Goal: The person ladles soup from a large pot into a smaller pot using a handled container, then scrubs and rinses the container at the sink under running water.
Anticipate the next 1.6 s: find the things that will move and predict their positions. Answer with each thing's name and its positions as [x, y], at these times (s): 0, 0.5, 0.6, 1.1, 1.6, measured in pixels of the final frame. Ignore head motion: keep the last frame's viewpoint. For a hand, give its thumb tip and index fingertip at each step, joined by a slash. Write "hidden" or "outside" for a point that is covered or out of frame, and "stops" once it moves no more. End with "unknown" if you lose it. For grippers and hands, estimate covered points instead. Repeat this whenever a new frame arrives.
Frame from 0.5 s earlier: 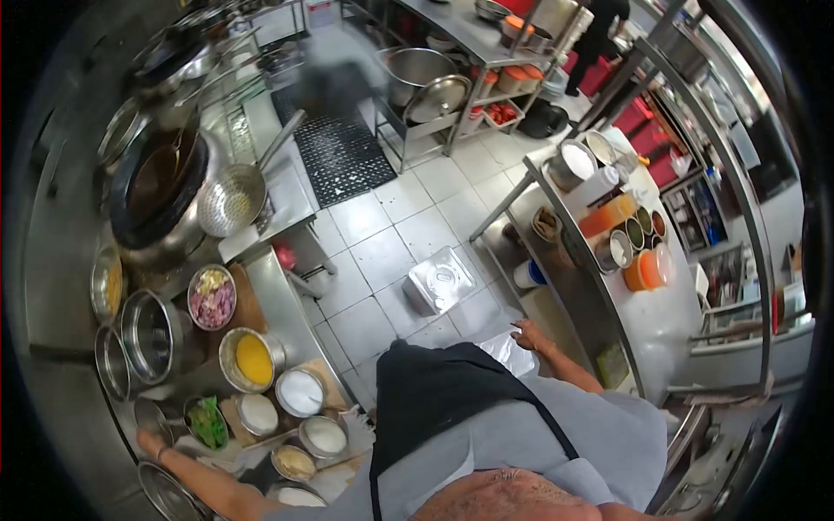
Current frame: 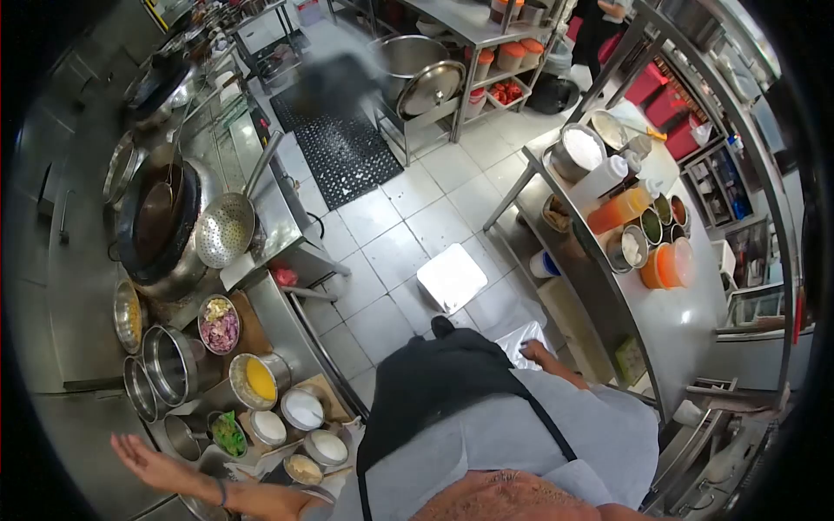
white plastic bag: [521, 346] [518, 341] [514, 339] [485, 288] [436, 228]
left hand: [128, 440]/[116, 434] [225, 279]/[217, 259] [219, 255]/[215, 237] [193, 198]/[191, 186] [210, 157]/[211, 150]
right hand: [518, 349]/[519, 343] [491, 314]/[493, 309] [486, 313]/[487, 309] [440, 278]/[444, 276] [429, 236]/[434, 237]

